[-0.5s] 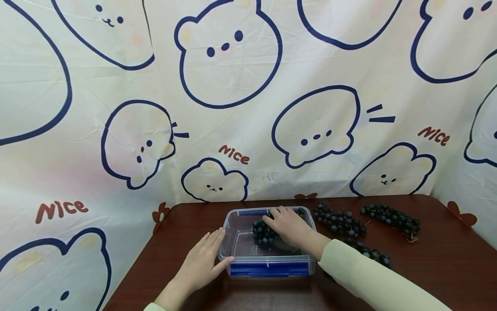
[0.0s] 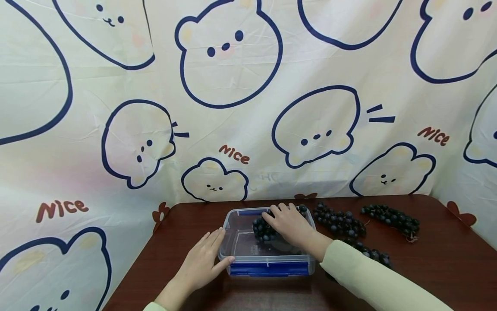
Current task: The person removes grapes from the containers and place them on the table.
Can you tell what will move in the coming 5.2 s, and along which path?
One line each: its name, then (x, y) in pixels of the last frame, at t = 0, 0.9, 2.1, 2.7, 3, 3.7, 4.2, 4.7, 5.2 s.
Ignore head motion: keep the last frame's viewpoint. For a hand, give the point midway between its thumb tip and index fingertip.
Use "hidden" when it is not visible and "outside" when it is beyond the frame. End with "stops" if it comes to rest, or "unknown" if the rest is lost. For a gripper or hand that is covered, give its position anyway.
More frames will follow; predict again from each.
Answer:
bunch of dark grapes: (280, 225) (284, 212) (308, 196) (326, 192) (339, 191) (367, 196) (388, 203) (401, 212) (411, 219)
right hand: (266, 219) (269, 206) (297, 190) (318, 186) (331, 184) (364, 189) (385, 197) (400, 206) (415, 215)

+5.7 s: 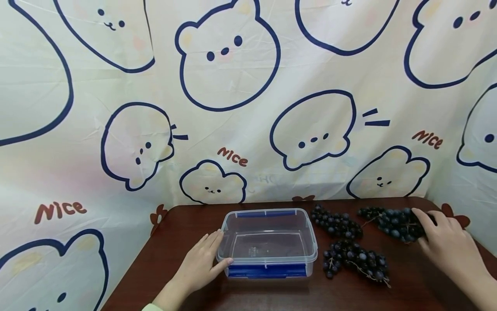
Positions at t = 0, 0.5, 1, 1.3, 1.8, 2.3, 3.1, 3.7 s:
bunch of dark grapes: (415, 227) (416, 234) (417, 240) (419, 245) (417, 252) (416, 256) stops
right hand: (416, 224) (414, 233) (415, 239) (416, 242) (416, 250) (420, 256) (424, 262) (424, 261)

